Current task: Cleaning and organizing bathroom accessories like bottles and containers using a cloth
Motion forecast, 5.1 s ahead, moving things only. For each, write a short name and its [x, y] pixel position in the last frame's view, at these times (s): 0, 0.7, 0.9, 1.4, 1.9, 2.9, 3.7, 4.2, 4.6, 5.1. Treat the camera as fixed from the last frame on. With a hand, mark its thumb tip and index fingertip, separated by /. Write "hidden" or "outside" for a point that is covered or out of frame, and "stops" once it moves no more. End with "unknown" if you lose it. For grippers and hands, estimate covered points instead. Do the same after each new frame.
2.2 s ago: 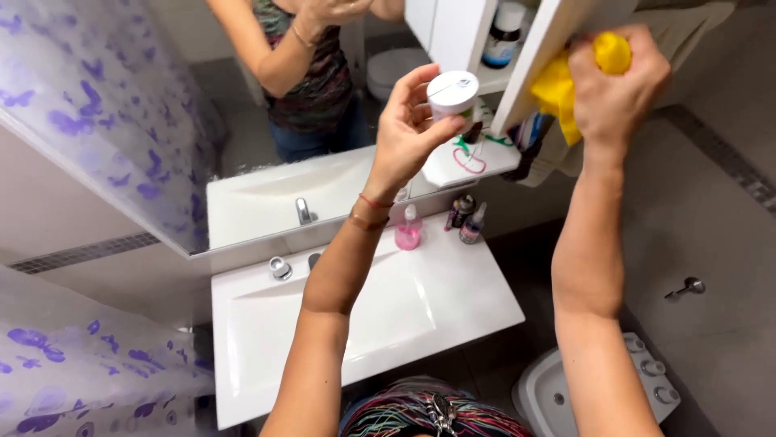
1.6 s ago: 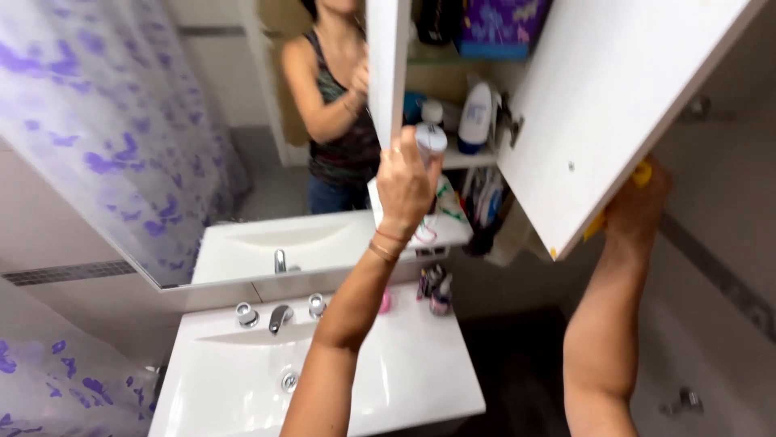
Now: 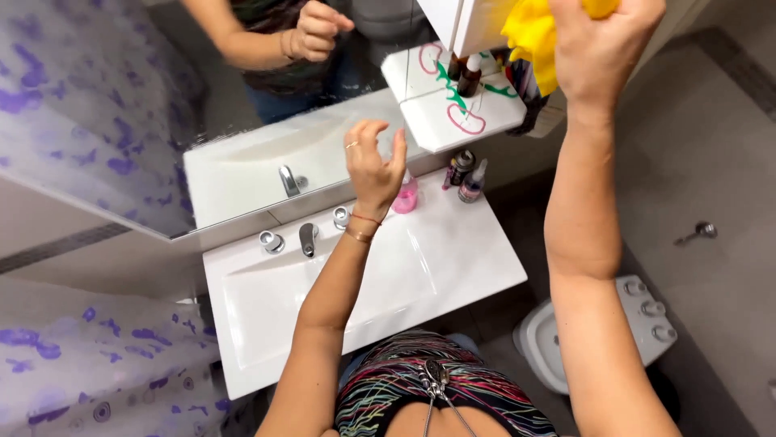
yellow cloth: hidden [561, 137] [558, 139] [511, 128] [503, 133] [494, 124] [515, 113] [490, 123] [500, 131] [498, 147]
brown bottle with white cap: [469, 76] [481, 79] [459, 88] [412, 122] [405, 141] [404, 149] [411, 157] [449, 142] [453, 123] [439, 118]
bunch of floss picks and hair ties: [470, 107] [470, 107] [470, 107] [470, 107] [463, 112] [463, 104] [447, 99] [474, 81] [475, 93] [468, 127]
left hand: [399, 130]/[387, 124] [479, 82]/[460, 98] [470, 91]/[442, 84] [422, 131]/[398, 116] [412, 144]/[387, 130] [409, 152]/[388, 136] [411, 159]/[401, 137] [467, 151]/[449, 137] [450, 132]/[448, 124] [461, 140]/[452, 126]

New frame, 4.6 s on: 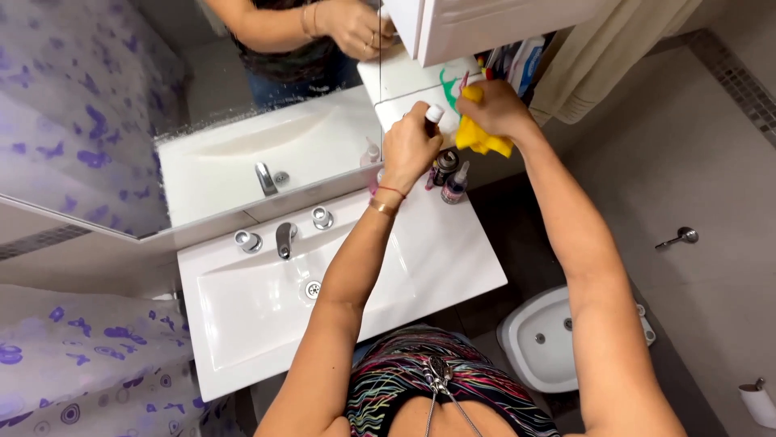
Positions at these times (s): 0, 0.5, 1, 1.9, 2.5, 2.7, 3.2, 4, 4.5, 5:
yellow cloth: [480, 131] [476, 150] [539, 42] [729, 109] outside [717, 72] [519, 18] [425, 191] [411, 217] [407, 217]
white cabinet door: [509, 24] [509, 24] outside outside outside outside outside [521, 1] stops
brown bottle with white cap: [432, 121] [415, 118] [381, 94] outside outside outside hidden hidden hidden hidden
bunch of floss picks and hair ties: [456, 90] [446, 131] outside outside outside outside outside [374, 175] [353, 203] [355, 180]
left hand: [429, 130]/[427, 123] [437, 142]/[429, 126] [384, 117]/[395, 65] [512, 20]/outside outside outside [411, 81]/[392, 70] [404, 154]/[414, 133] [399, 179]/[403, 165] [393, 174]/[401, 158]
right hand: [461, 101]/[480, 109] [453, 130]/[462, 128] outside [739, 24]/[725, 17] outside outside outside [414, 147]/[418, 151] [398, 193]/[406, 184] [380, 200]/[399, 189]

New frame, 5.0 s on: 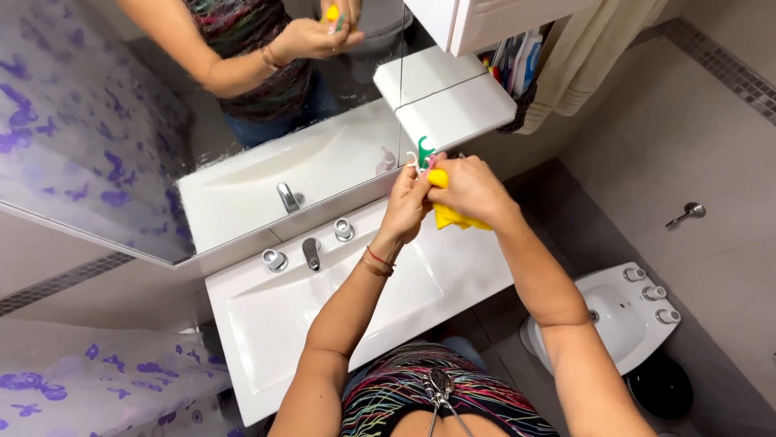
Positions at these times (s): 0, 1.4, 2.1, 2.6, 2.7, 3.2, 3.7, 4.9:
yellow cloth: [449, 206] [442, 118] [442, 118] [437, 109] [473, 82] [457, 100] [421, 142] [392, 142]
bunch of floss picks and hair ties: [422, 158] [378, 146] [369, 151] [371, 153] [365, 158] [356, 163] [367, 161] [337, 171]
left hand: [428, 171]/[432, 156] [383, 145]/[387, 151] [375, 150]/[378, 156] [376, 154]/[380, 161] [372, 156]/[376, 163] [363, 162]/[367, 168] [374, 161]/[377, 168] [344, 171]/[348, 176]
right hand: [422, 192]/[436, 182] [482, 70]/[487, 66] [501, 58]/[506, 57] [447, 116]/[438, 88] [472, 88]/[471, 66] [434, 102]/[441, 87] [429, 146]/[416, 141] [397, 144]/[394, 137]

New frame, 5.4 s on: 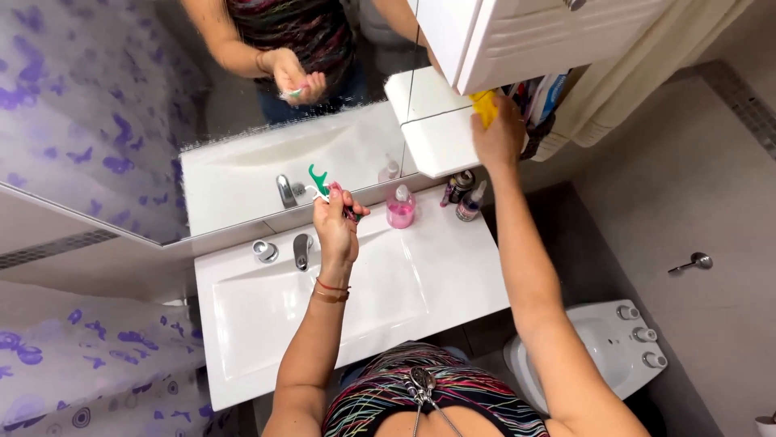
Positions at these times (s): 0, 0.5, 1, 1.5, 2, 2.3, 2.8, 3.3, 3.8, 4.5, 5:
yellow cloth: [485, 107] [405, 151] [461, 186] [542, 199] [563, 224] [556, 226] [548, 237] [505, 244] [507, 259] [492, 243] [414, 253]
bunch of floss picks and hair ties: [325, 188] [366, 163] [424, 134] [459, 94] [487, 109] [488, 111] [474, 116] stops
left hand: [334, 190]/[337, 195] [374, 168]/[378, 173] [431, 138]/[433, 152] [480, 114]/[478, 111] [461, 113]/[473, 108] [459, 112]/[465, 120] [462, 192]/[466, 185] [400, 222]/[382, 203] [404, 210]/[388, 193] [414, 244]/[396, 232] [330, 266]/[317, 261]
right hand: [478, 113]/[491, 101] [409, 161]/[401, 144] [457, 190]/[456, 187] [541, 202]/[539, 198] [567, 228]/[564, 221] [560, 230]/[557, 223] [548, 243]/[545, 232] [503, 249]/[500, 238] [508, 267]/[503, 254] [494, 250]/[488, 238] [419, 260]/[407, 253]

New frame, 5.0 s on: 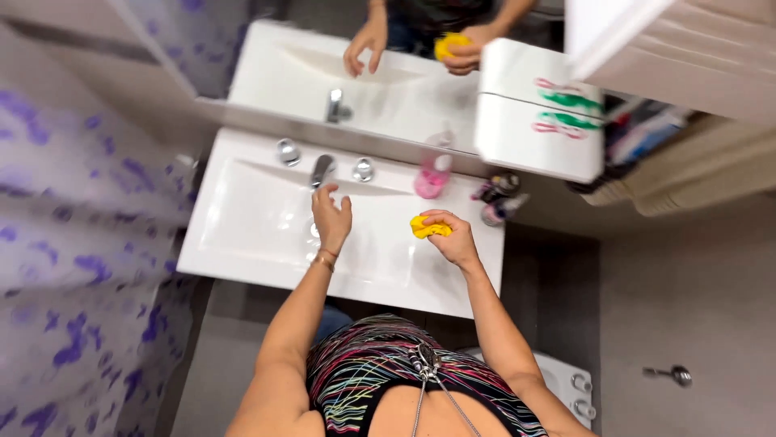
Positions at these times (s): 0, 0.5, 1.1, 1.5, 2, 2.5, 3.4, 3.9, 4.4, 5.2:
yellow cloth: [429, 227] [345, 215] [318, 199] [309, 198] [319, 210] [311, 226] [319, 205] [305, 216] [301, 211] [296, 204]
left hand: [346, 199]/[336, 187] [291, 151]/[296, 143] [290, 131]/[285, 148] [293, 170]/[297, 183] [337, 194]/[341, 193] [323, 179]/[326, 187] [322, 187]/[326, 194] [326, 227]/[334, 213] [319, 226]/[317, 220] [290, 208]/[288, 203]
right hand: [431, 236]/[424, 223] [344, 223]/[341, 209] [313, 193]/[319, 188] [310, 186]/[324, 185] [308, 196]/[319, 193] [300, 194]/[308, 190] [313, 201]/[316, 194] [315, 219]/[314, 184] [328, 221]/[326, 211] [341, 216]/[342, 199]

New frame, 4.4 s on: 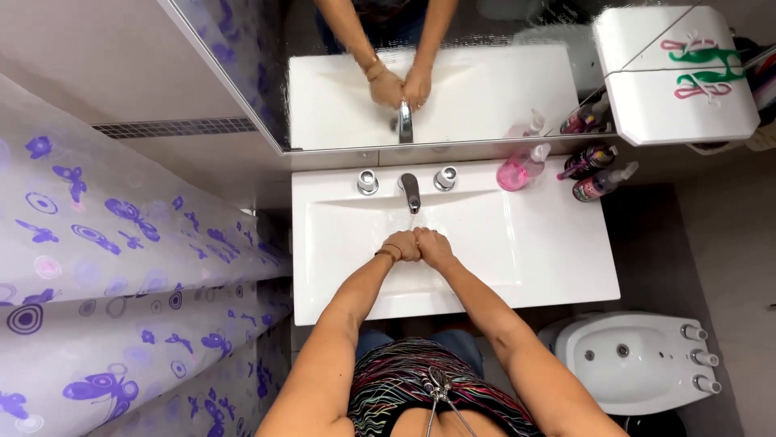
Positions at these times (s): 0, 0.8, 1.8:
yellow cloth: [394, 247] [383, 240] [387, 174]
left hand: [421, 259]/[412, 252] [379, 246]/[373, 241] [376, 180]/[376, 175]
right hand: [424, 250]/[419, 240] [435, 241]/[428, 223] [447, 184]/[442, 170]

